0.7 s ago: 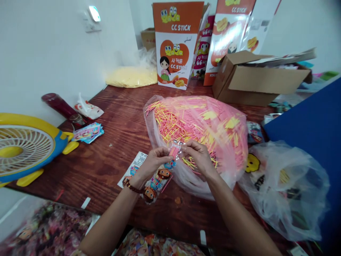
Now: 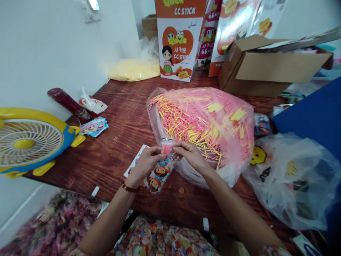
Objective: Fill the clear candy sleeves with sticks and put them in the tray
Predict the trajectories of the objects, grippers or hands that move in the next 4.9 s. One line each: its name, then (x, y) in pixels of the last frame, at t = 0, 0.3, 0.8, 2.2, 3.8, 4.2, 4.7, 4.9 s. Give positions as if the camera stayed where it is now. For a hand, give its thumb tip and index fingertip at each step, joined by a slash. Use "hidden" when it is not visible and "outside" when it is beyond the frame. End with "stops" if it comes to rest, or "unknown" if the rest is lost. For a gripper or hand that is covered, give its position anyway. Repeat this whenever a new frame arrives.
clear cartoon-printed candy sleeve: (164, 158) (141, 170) (149, 185) (174, 195) stops
clear cartoon-printed candy sleeve: (136, 161) (136, 161) (136, 161) (136, 161) (138, 163) (138, 163) (144, 162) (150, 172)
left hand: (168, 156)/(166, 154) (146, 164)/(144, 162) (154, 169)/(152, 169) (147, 165)/(147, 158) (139, 152)/(138, 153) (137, 151)/(137, 151) (145, 152)/(140, 150) (155, 159)/(149, 158)
right hand: (174, 149)/(172, 151) (178, 172)/(175, 174) (172, 172)/(168, 172) (205, 140)/(201, 138) (204, 134)/(205, 136) (200, 144)/(202, 142) (208, 139)/(207, 139) (207, 145)/(208, 148)

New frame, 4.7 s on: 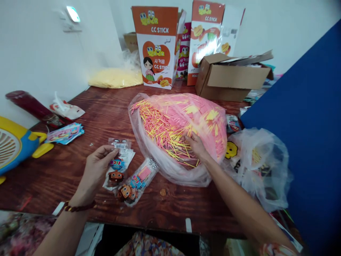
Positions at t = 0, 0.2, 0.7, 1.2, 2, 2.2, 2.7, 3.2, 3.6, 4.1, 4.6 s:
clear cartoon-printed candy sleeve: (118, 163) (124, 172) (121, 169) (119, 167) (152, 175) (155, 178) (159, 176) (159, 174) (163, 169) (165, 162) (158, 162)
bunch of yellow and pink candy sticks: hidden hidden hidden hidden (179, 143) (170, 150) (178, 146) (175, 149) (172, 151) (169, 155) (160, 153)
left hand: (119, 151)/(115, 151) (129, 158)/(125, 159) (126, 156)/(124, 158) (122, 154)/(121, 153) (162, 159)/(158, 163) (164, 161)/(160, 166) (163, 162)/(161, 171) (163, 159)/(164, 167) (168, 158)/(168, 162) (167, 150)/(170, 153) (156, 148)/(159, 151)
right hand: (185, 136)/(185, 138) (187, 144)/(188, 147) (185, 148)/(186, 150) (184, 146)/(184, 146) (175, 145)/(175, 146) (166, 153)/(169, 158) (183, 138)/(181, 137) (178, 142)/(173, 145) (168, 150)/(165, 145) (173, 150)/(168, 144) (165, 146)/(168, 151)

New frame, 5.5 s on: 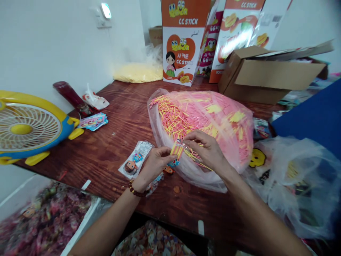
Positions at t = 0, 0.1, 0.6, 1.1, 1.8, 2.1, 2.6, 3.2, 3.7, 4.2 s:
clear cartoon-printed candy sleeve: (174, 159) (174, 159) (175, 163) (175, 164) (167, 159) (157, 162) (155, 174) stops
clear cartoon-printed candy sleeve: (136, 159) (136, 159) (136, 159) (136, 159) (136, 159) (136, 159) (136, 159) (136, 159) (141, 155) hidden
bunch of yellow and pink candy sticks: (177, 150) (176, 151) (180, 155) (179, 157) (171, 149) (162, 153) (160, 166) stops
left hand: (178, 157)/(177, 158) (178, 157)/(176, 160) (180, 161)/(176, 166) (178, 160)/(173, 168) (177, 158)/(171, 156) (165, 160)/(163, 157) (155, 169)/(155, 159) (145, 156)/(144, 150) (143, 148)/(138, 144) unknown
right hand: (185, 142)/(184, 144) (186, 141)/(185, 145) (185, 147)/(185, 149) (184, 149)/(182, 152) (199, 133)/(201, 135) (174, 147)/(176, 148) (178, 152)/(179, 158) (200, 136)/(196, 135) (197, 136)/(195, 135) (195, 131)/(195, 135)

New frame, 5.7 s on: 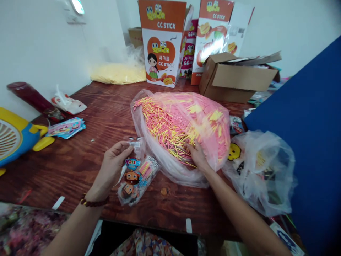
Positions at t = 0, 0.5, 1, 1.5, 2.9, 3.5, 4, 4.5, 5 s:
clear cartoon-printed candy sleeve: (133, 162) (148, 172) (157, 175) (160, 174) (170, 165) (161, 160) (154, 157) (157, 163) (155, 161)
bunch of yellow and pink candy sticks: hidden hidden (188, 145) (172, 147) (176, 156) (167, 150) (160, 150) (164, 150) (161, 151)
left hand: (134, 149)/(129, 148) (150, 157)/(148, 158) (164, 160)/(160, 162) (167, 159)/(163, 167) (174, 154)/(176, 155) (163, 149)/(165, 149) (155, 148)/(161, 146) (161, 158)/(160, 154) (161, 157)/(159, 157)
right hand: (185, 144)/(186, 143) (185, 142)/(186, 145) (186, 140)/(184, 140) (173, 154)/(173, 157) (180, 142)/(171, 142) (190, 135)/(186, 136) (169, 148)/(170, 151) (169, 142)/(174, 148) (163, 149)/(168, 152)

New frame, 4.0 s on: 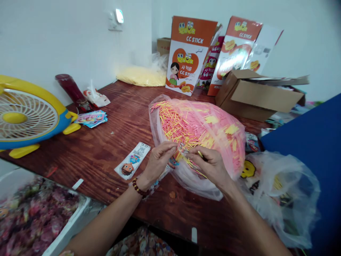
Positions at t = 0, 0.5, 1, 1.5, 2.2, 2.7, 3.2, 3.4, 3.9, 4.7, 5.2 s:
clear cartoon-printed candy sleeve: (175, 158) (179, 163) (179, 161) (177, 162) (160, 174) stops
clear cartoon-printed candy sleeve: (133, 161) (133, 161) (133, 161) (133, 161) (133, 161) (133, 161) (133, 161) (140, 153) (137, 158) (138, 158) (136, 156)
bunch of yellow and pink candy sticks: (177, 153) (180, 153) (177, 153) (176, 155) (159, 164) (158, 168) stops
left hand: (177, 149)/(182, 148) (181, 160)/(179, 156) (180, 160)/(177, 159) (179, 161)/(175, 163) (156, 165)/(157, 161) (150, 173)/(150, 165) (138, 154)/(136, 148) (139, 151)/(135, 146) (140, 149)/(135, 145) (137, 144)/(136, 146) (137, 142)/(135, 142)
right hand: (190, 152)/(189, 155) (190, 146)/(193, 153) (183, 152)/(186, 156) (185, 147)/(187, 152) (171, 159)/(175, 165) (187, 153)/(187, 155) (195, 150)/(195, 145) (195, 149)/(194, 145) (198, 145)/(196, 146) (195, 149)/(196, 148) (197, 150)/(195, 147)

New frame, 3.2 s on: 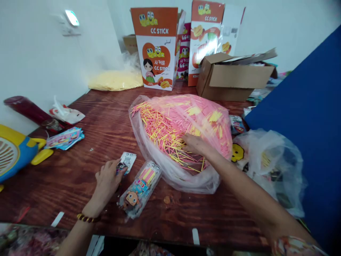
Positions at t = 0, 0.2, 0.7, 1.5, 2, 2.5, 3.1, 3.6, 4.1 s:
clear cartoon-printed candy sleeve: (124, 166) (124, 166) (122, 172) (123, 172) (118, 171) (123, 166) (173, 179) (173, 187) (171, 190)
bunch of yellow and pink candy sticks: hidden hidden hidden hidden hidden hidden (191, 150) (185, 153) (185, 156)
left hand: (123, 167)/(121, 160) (124, 163)/(119, 158) (126, 160)/(120, 157) (120, 156)/(121, 158) (118, 155)/(117, 154) (128, 151)/(125, 152) (172, 163)/(175, 161) (176, 165)/(171, 174) (177, 169)/(173, 178)
right hand: (183, 146)/(183, 141) (183, 145)/(182, 142) (185, 141)/(184, 142) (182, 147)/(183, 145) (183, 147)/(182, 144) (185, 143)/(184, 144) (185, 152)/(184, 154) (183, 158)/(185, 162) (182, 161)/(187, 166)

